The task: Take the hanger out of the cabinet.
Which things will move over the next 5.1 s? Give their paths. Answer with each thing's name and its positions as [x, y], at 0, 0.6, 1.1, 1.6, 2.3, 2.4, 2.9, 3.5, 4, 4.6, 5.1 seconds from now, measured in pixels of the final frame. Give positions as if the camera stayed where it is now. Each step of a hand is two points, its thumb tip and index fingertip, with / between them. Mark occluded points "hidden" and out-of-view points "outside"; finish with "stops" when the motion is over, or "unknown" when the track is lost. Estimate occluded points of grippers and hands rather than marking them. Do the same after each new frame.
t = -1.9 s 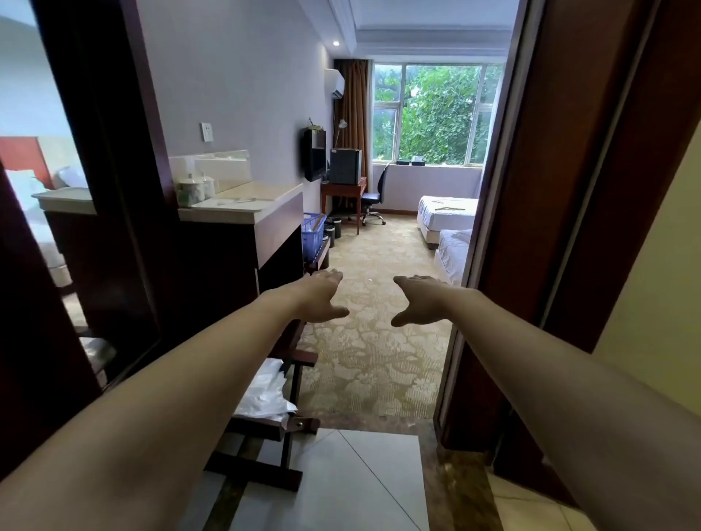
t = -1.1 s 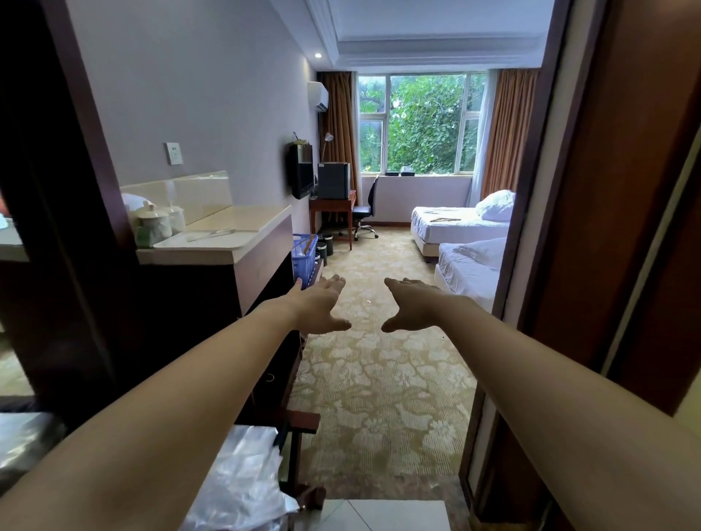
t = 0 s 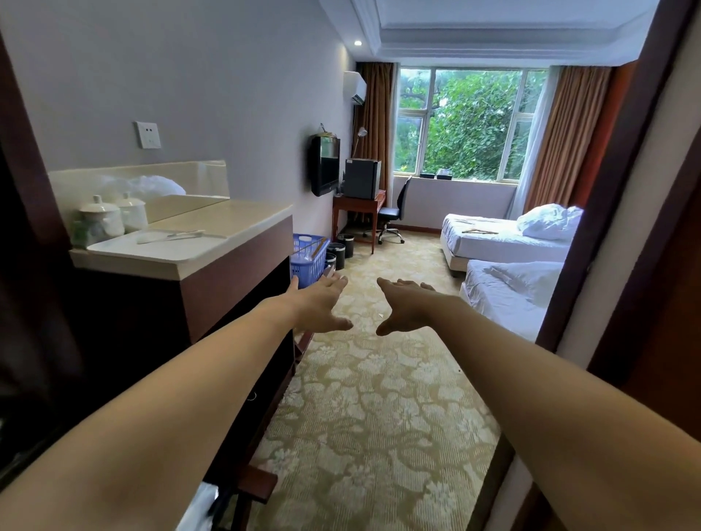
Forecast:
left hand: [352, 321]/[346, 272] [341, 284]/[335, 246] [323, 253]/[321, 223] [330, 245]/[327, 220] [337, 237]/[328, 217] [335, 238]/[326, 220] [317, 245]/[305, 232] [303, 254]/[289, 245] [300, 278]/[284, 274] [275, 343]/[261, 339] [257, 379]/[251, 377]
right hand: [374, 329]/[378, 274] [361, 293]/[362, 254] [341, 256]/[341, 226] [344, 249]/[345, 223] [346, 237]/[342, 216] [344, 239]/[340, 218] [319, 244]/[312, 227] [308, 253]/[297, 240] [305, 272]/[291, 263] [288, 331]/[276, 323] [275, 367]/[263, 360]

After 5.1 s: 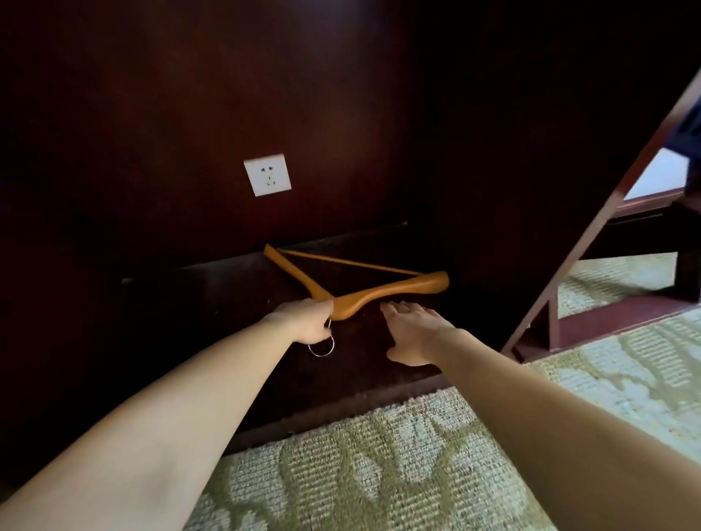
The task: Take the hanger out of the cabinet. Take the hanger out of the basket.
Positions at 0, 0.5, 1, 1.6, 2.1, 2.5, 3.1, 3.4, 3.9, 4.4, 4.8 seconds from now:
thick wooden hanger: [344, 303] [342, 304] [342, 295] [360, 302] [529, 296] hidden hidden hidden hidden hidden hidden
left hand: [329, 329]/[332, 310] [342, 341]/[335, 330] [339, 331]/[333, 320] [347, 246]/[353, 236] [586, 142]/[594, 114] unknown
right hand: [388, 348]/[382, 297] [377, 365]/[372, 318] [378, 363]/[372, 318] [388, 312]/[388, 258] [510, 257]/[502, 234] unknown

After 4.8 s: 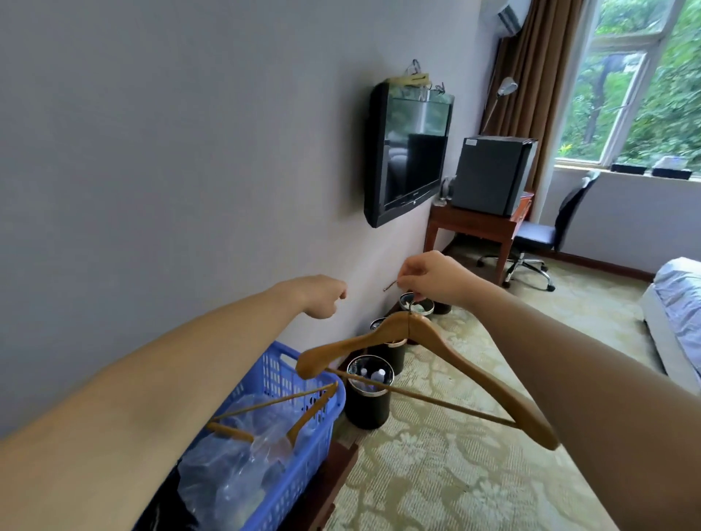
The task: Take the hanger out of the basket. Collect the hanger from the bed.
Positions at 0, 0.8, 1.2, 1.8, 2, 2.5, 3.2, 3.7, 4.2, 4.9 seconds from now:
thick wooden hanger: [414, 331] [399, 319] [396, 332] [388, 324] [388, 307] [417, 251] [477, 229] [492, 233] [492, 238] [576, 235]
slim wooden hanger: [291, 431] [291, 431] [299, 423] [286, 394] [291, 361] [339, 262] [461, 165] [457, 184] [483, 214] [569, 203]
left hand: [329, 303]/[343, 294] [329, 379]/[326, 376] [332, 391]/[334, 384] [296, 342]/[296, 342] [264, 297]/[269, 296] [227, 227]/[238, 227] [383, 173]/[382, 164] [417, 218]/[414, 207] [426, 295]/[438, 272] [520, 241]/[529, 184]
right hand: [397, 280]/[396, 284] [387, 294]/[387, 299] [383, 308]/[384, 312] [377, 299]/[378, 304] [379, 280]/[378, 285] [416, 209]/[412, 220] [493, 167]/[480, 179] [493, 161]/[490, 170] [486, 173]/[484, 178] [563, 167]/[565, 168]

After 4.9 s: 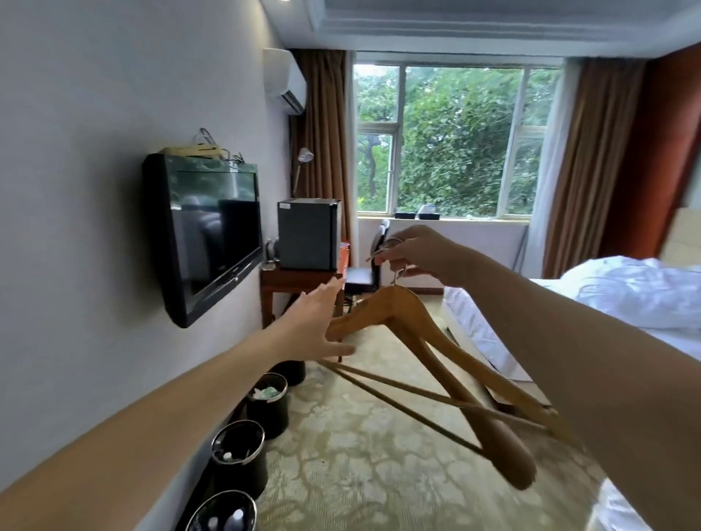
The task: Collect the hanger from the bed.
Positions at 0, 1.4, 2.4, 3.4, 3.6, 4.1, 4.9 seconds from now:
thick wooden hanger: [411, 334] [509, 261] [502, 239] [521, 238] [524, 236] [546, 241] [570, 274]
slim wooden hanger: [396, 305] [503, 251] [499, 233] [517, 233] [519, 232] [546, 237] [567, 277]
left hand: [357, 349]/[348, 277] [493, 281]/[483, 261] [490, 249]/[489, 243] [503, 248]/[507, 243] [507, 246]/[512, 240] [539, 252]/[539, 245] [528, 296]/[524, 298]
right hand: [377, 260]/[379, 259] [503, 212]/[497, 219] [500, 211]/[494, 210] [510, 214]/[511, 221] [515, 213]/[515, 219] [547, 221]/[547, 224] [571, 268]/[572, 267]

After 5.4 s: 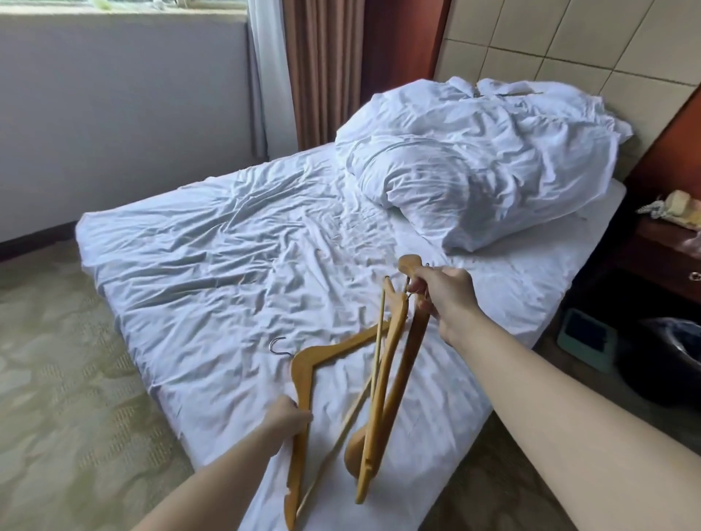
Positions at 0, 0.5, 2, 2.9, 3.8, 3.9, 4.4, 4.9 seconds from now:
thick wooden hanger: [417, 323] [426, 335] outside hidden hidden hidden hidden hidden
slim wooden hanger: [395, 314] [405, 325] outside hidden hidden hidden hidden hidden
slim wooden hanger: [306, 362] [309, 364] [352, 85] [110, 47] outside hidden hidden outside
left hand: [304, 420]/[295, 416] [314, 416]/[306, 419] [391, 27]/[386, 58] unknown
right hand: [416, 274]/[413, 282] [420, 284]/[415, 295] outside unknown

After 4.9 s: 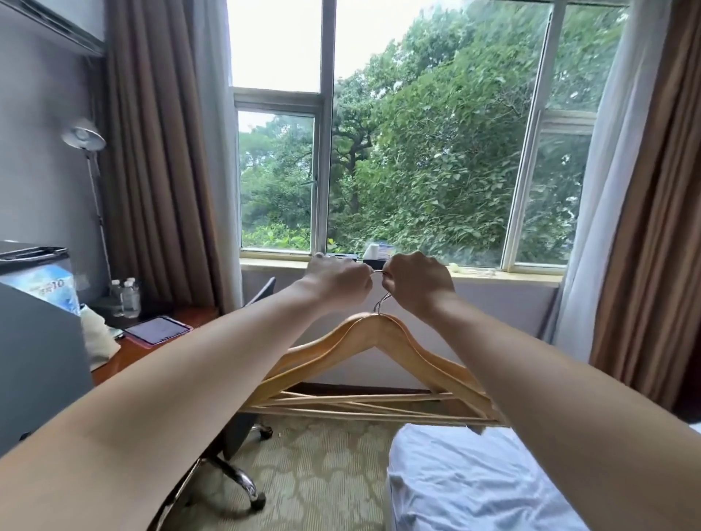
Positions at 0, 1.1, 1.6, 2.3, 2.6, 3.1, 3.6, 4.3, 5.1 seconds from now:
thick wooden hanger: [376, 323] [329, 265] [345, 260] [389, 244] [398, 244] [405, 234] [433, 242] [499, 248] [539, 250]
slim wooden hanger: [376, 328] [329, 268] [345, 263] [389, 246] [398, 246] [405, 236] [433, 244] [499, 250] [538, 252]
slim wooden hanger: [377, 336] [329, 273] [345, 267] [389, 249] [397, 249] [405, 238] [432, 246] [498, 252] [536, 254]
left hand: [369, 265]/[353, 283] [325, 235]/[316, 243] [341, 237]/[338, 241] [387, 226]/[384, 230] [395, 226]/[393, 231] [406, 220]/[404, 223] [435, 228]/[434, 231] [502, 233]/[500, 237] [546, 235]/[543, 240]
right hand: [386, 271]/[393, 276] [339, 237]/[339, 242] [355, 235]/[356, 236] [398, 224]/[397, 228] [406, 225]/[405, 229] [413, 217]/[414, 221] [442, 227]/[443, 228] [510, 233]/[511, 235] [551, 236]/[554, 238]

